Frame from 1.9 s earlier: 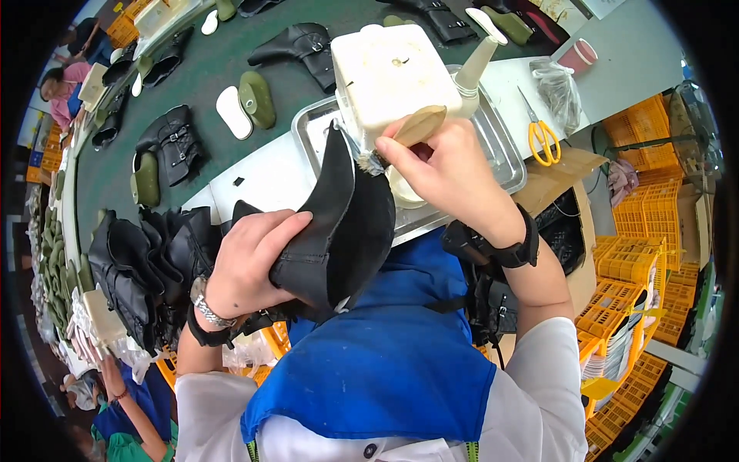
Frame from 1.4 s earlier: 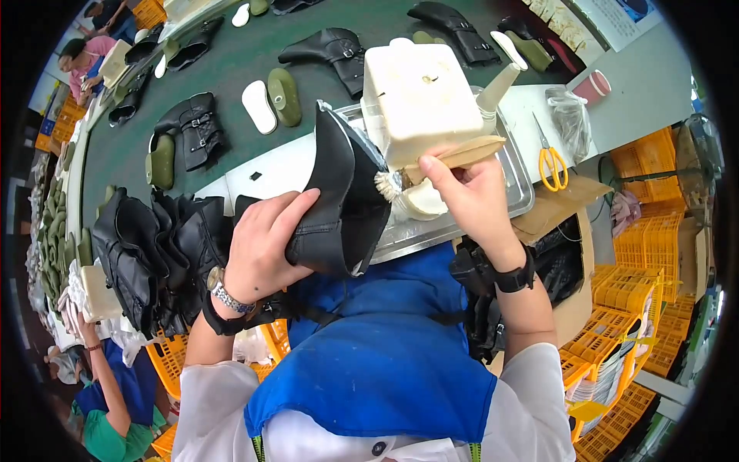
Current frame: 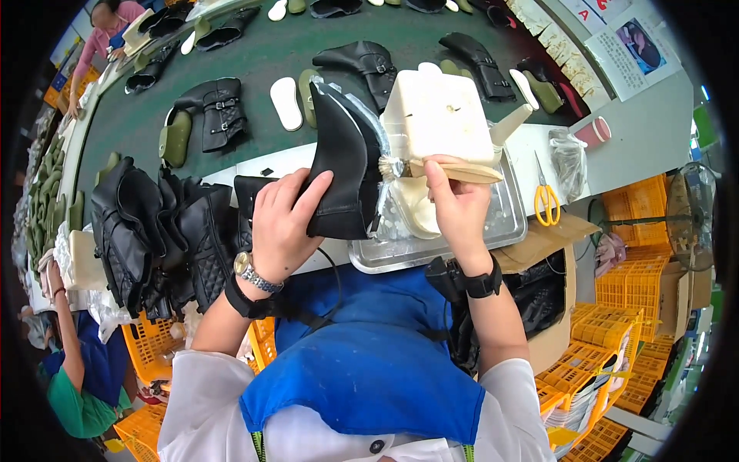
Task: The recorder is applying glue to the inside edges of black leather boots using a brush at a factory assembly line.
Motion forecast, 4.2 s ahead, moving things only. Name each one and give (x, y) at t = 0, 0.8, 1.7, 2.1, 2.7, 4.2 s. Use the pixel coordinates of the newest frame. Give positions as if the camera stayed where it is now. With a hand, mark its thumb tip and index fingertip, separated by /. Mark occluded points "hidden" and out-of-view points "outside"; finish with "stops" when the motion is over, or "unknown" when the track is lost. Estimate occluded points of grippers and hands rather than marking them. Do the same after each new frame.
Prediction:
black leather boot upper with buckles: (329, 179) (282, 141) (332, 146) (327, 141) (333, 148) (338, 272)
wooden-handled glue brush: (439, 170) (406, 224) (470, 189) (428, 210) (419, 214) (432, 208)
left hand: (313, 221)/(329, 175) (312, 189)/(237, 123) (328, 195)/(310, 145) (316, 177)/(319, 150) (313, 188)/(332, 157) (302, 259)/(366, 251)
right hand: (429, 167)/(424, 163) (402, 225)/(400, 218) (472, 188)/(466, 175) (409, 215)/(408, 205) (407, 209)/(410, 199) (419, 215)/(409, 197)

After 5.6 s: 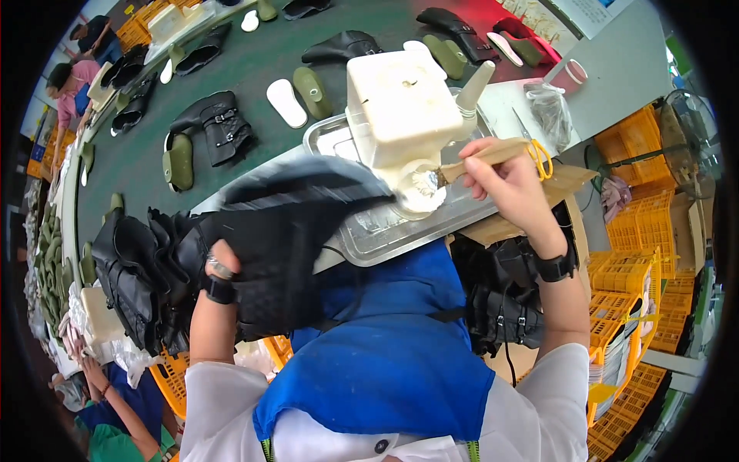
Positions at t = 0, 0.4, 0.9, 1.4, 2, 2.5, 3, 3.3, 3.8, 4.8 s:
black leather boot upper with buckles: (283, 237) (210, 196) (310, 168) (302, 129) (194, 89) (123, 126) (137, 175) (146, 172) stops
wooden-handled glue brush: (473, 163) (431, 180) (426, 172) stops
left hand: (232, 268)/(301, 218) (139, 230)/(212, 152) (290, 186)/(243, 157) (314, 236)/(316, 204) (203, 177)/(203, 163) (139, 152)/(139, 144) (136, 190)/(133, 198) (137, 122)/(126, 123) (467, 250)/(474, 242) (516, 260)/(529, 268)
right hand: (470, 161)/(457, 161) (430, 192)/(433, 185) (367, 253)/(372, 195) (367, 213)/(361, 189) (417, 267)/(406, 250) (486, 270)/(478, 261) (467, 262)/(461, 253) (466, 265)/(459, 255) (608, 212)/(598, 199) (520, 185)/(534, 167)

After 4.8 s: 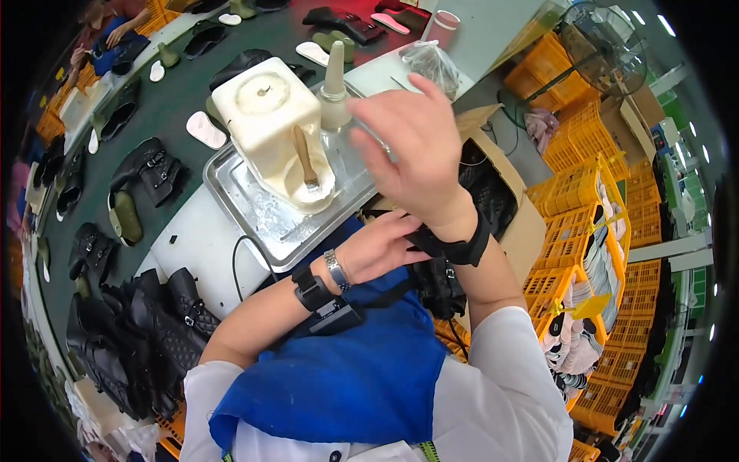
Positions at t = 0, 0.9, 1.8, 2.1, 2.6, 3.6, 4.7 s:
black leather boot upper with buckles: (191, 300) (191, 300) (191, 300) (191, 300) (191, 300) (191, 300) (199, 251)
black quilted leather boot upper: (167, 323) (167, 323) (167, 323) (167, 323) (167, 323) (167, 323) (167, 306)
left hand: (414, 209)/(439, 213) (253, 228)/(268, 208) (108, 225)/(102, 203) (130, 202)/(128, 188) (118, 215)/(116, 204) (191, 352)/(166, 357) (192, 326)/(159, 319)
right hand: (359, 131)/(355, 107) (376, 221)/(372, 204) (251, 333)/(216, 299) (224, 313)/(208, 288) (250, 334)/(210, 287) (221, 371)/(204, 376) (264, 275)/(278, 265)

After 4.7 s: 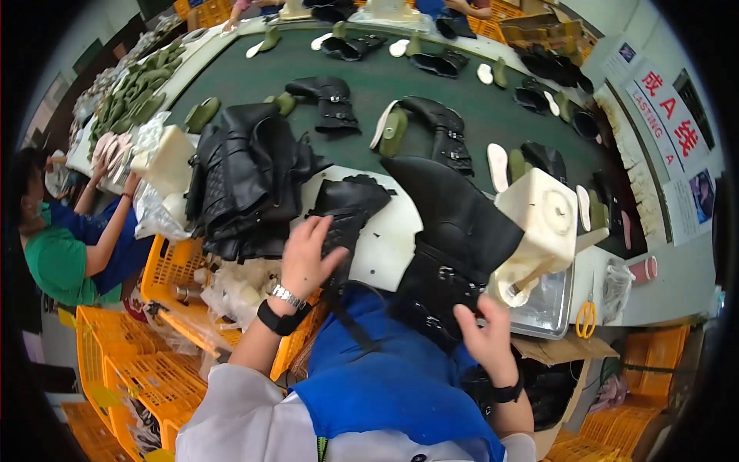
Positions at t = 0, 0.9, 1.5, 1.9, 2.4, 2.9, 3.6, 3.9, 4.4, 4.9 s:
wooden-handled glue brush: (525, 282) (525, 282) (525, 282) (525, 282) (537, 281) (557, 298) (559, 287) (562, 279) (561, 260) (569, 274)
black leather boot upper with buckles: (453, 248) (458, 258) (476, 251) (458, 237) (434, 254) (439, 275) (458, 282) (467, 283) (473, 291) (464, 283)
black quilted leather boot upper: (344, 219) (359, 198) stops
left hand: (340, 252)/(328, 217) (453, 259)/(449, 239) (461, 302)/(467, 229) (416, 292)/(442, 228) (399, 254)/(438, 240) (414, 287)/(440, 279) (419, 300)/(456, 274) (423, 300)/(468, 263) (424, 309)/(483, 260) (420, 307)/(468, 244)
right hand: (457, 308)/(468, 313) (456, 306)/(464, 296) (470, 283)/(470, 261) (544, 318)/(552, 305) (526, 279)/(532, 282) (546, 297)/(547, 299) (541, 299)/(543, 287) (541, 286)/(543, 279) (543, 261)/(541, 272) (558, 269)/(551, 270)

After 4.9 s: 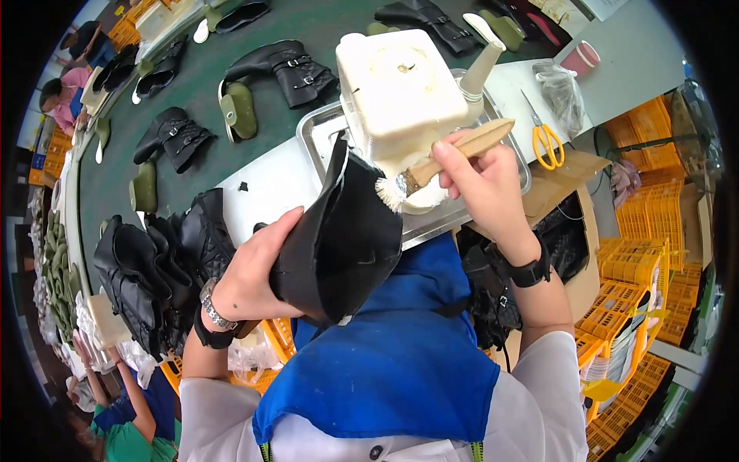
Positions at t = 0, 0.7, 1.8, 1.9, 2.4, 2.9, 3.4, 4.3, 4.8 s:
wooden-handled glue brush: (445, 158) (458, 135) (470, 144) (475, 157) (453, 179) (432, 137) (396, 178) (443, 134) (461, 117)
black leather boot upper with buckles: (337, 243) (319, 220) (304, 194) (297, 180) (295, 159) (300, 161) (291, 159) (271, 155) hidden
left hand: (312, 301)/(300, 209) (300, 286)/(285, 196) (305, 255)/(266, 178) (304, 247)/(253, 174) (302, 217)/(248, 168) (310, 225)/(266, 175) (296, 216)/(265, 176) (287, 226)/(220, 171) unknown
right hand: (437, 149)/(434, 151) (454, 120)/(446, 119) (474, 133)/(461, 130) (470, 145)/(462, 147) (438, 179)/(444, 183) (419, 131)/(414, 127) (367, 179)/(374, 178) (426, 135)/(425, 124) (473, 102)/(451, 106)

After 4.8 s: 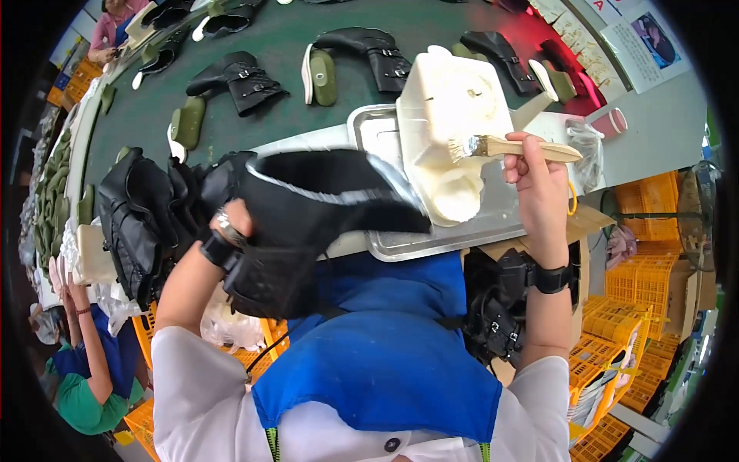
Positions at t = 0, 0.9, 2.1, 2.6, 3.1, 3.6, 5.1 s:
wooden-handled glue brush: (514, 148) (424, 207) (474, 192) (480, 202) (404, 207) (490, 189) (458, 183)
black leather boot upper with buckles: hidden hidden (336, 253) (329, 133) (292, 143) (270, 121) (216, 48)
right hand: (530, 138)/(510, 136) (413, 216)/(410, 202) (473, 189)/(464, 187) (485, 192)/(473, 191) (396, 206)/(397, 208) (485, 187)/(485, 192) (442, 256)/(437, 228)

